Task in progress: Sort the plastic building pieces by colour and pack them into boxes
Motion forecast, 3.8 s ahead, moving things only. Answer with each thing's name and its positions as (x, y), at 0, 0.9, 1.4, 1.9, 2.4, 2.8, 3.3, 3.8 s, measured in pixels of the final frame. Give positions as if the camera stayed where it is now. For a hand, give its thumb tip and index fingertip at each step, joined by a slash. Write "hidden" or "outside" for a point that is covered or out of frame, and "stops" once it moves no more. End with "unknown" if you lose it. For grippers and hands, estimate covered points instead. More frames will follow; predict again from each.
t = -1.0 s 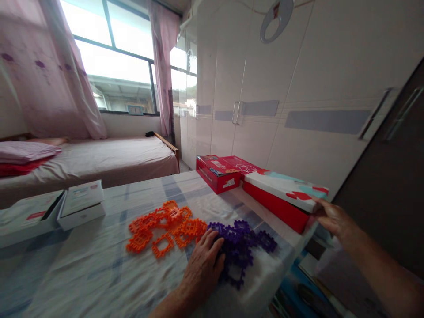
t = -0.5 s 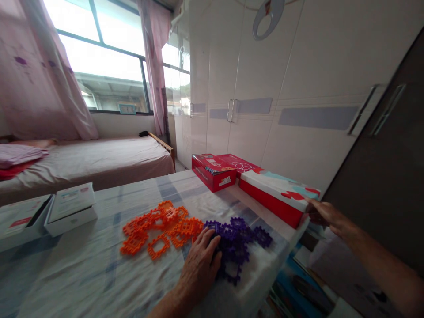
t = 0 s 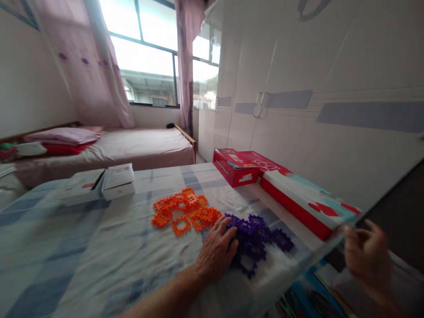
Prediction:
small white box base: (119, 190) (119, 190) (121, 188) (124, 192) (168, 201) (227, 198) hidden hidden
white lid with phone picture: (119, 176) (119, 176) (116, 175) (120, 177) (162, 177) (218, 178) hidden hidden
left hand: (234, 241)/(238, 230) (166, 206)/(170, 198) (124, 193)/(124, 186) (120, 194)/(124, 193) (162, 203)/(162, 203) (222, 199)/(224, 197) unknown

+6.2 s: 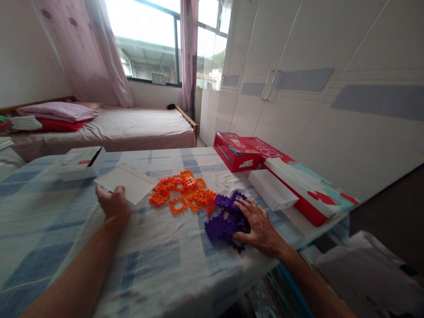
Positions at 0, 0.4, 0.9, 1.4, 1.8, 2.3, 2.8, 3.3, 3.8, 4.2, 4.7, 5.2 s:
bunch of purple building pieces: (237, 209) (240, 207) (244, 194) (273, 184) (270, 189) (270, 189) (270, 189) hidden hidden hidden hidden hidden
bunch of purple building pieces: hidden hidden hidden (239, 199) (238, 204) (238, 200) (274, 175) (271, 189) (271, 189) hidden hidden hidden
bunch of purple building pieces: hidden hidden (246, 212) (246, 212) (246, 212) (246, 212) (246, 212) (251, 223) (252, 224) (272, 185) (271, 189) (271, 189)
left hand: (124, 187)/(109, 181) (127, 187)/(114, 180) (127, 187)/(114, 180) (128, 187)/(115, 179) (128, 187)/(117, 179) (129, 187)/(118, 179) stops
right hand: (234, 235)/(234, 204) (235, 212)/(234, 202) (244, 192)/(243, 189) (274, 176)/(274, 175) (237, 219)/(233, 191) (238, 208)/(235, 193) (269, 182)/(274, 170) (253, 222)/(251, 208) (252, 224)/(254, 217) (277, 182)/(278, 177) (210, 232)/(224, 207) (221, 222)/(222, 210)

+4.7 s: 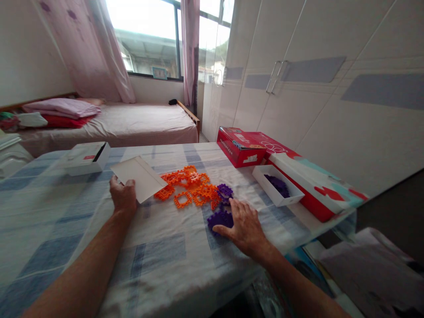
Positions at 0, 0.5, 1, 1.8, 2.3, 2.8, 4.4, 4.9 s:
white lid with phone picture: (138, 178) (138, 178) (138, 179) (140, 178) (139, 178) hidden (283, 180) (281, 183)
bunch of purple building pieces: (219, 221) (226, 214) (273, 176) (275, 181) hidden hidden hidden hidden
purple building piece: (225, 192) (225, 192) (225, 192) (227, 187) (273, 175) (269, 174) hidden hidden
right hand: (214, 226)/(228, 201) (226, 217)/(226, 205) (275, 167)/(281, 162) (232, 192)/(223, 186) (277, 176)/(273, 166) (271, 178)/(271, 177) (294, 191)/(299, 192) (283, 198)/(312, 191)

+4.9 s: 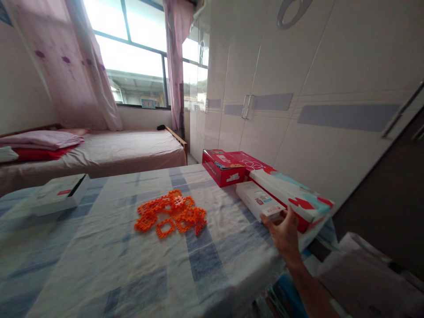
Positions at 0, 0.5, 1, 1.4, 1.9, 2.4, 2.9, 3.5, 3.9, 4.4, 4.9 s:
small white box base: (60, 202) (60, 202) (60, 202) (69, 194) (85, 212) (108, 248) (108, 248) (121, 255) (125, 271) stops
white lid with red logo: (58, 190) (58, 190) (58, 190) (65, 185) (80, 200) (59, 228) (96, 206) (82, 219) stops
bunch of orange building pieces: (195, 219) (195, 219) (195, 219) (195, 219) (195, 219) (195, 219) (189, 216) (193, 213) (138, 224) (121, 251) (121, 251)
right hand: (263, 213)/(287, 203) (247, 211)/(257, 195) (219, 197)/(222, 190) (218, 198)/(222, 194) (217, 200)/(219, 193) (215, 202)/(216, 195) (181, 229)/(182, 208) (186, 218)/(188, 208) (122, 240)/(128, 218) (141, 208)/(144, 196) (147, 214)/(147, 204)

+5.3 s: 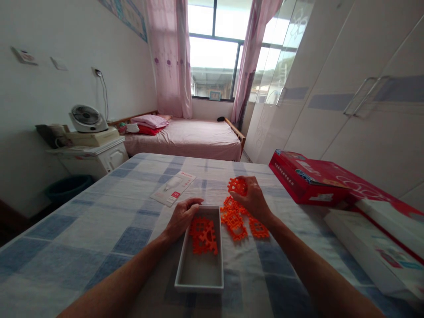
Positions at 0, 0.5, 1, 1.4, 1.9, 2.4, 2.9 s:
bunch of orange building pieces: (238, 186) (202, 265) (202, 265) (202, 265) (202, 265) (202, 265) hidden
bunch of orange building pieces: (235, 224) (235, 224) (235, 224) (232, 217) (241, 222) (208, 234) (201, 247)
right hand: (231, 193)/(234, 180) (210, 229)/(206, 204) (222, 208)/(220, 197) (228, 236)/(228, 201) (237, 215)/(232, 203) (223, 230)/(216, 223) (220, 222)/(223, 201)

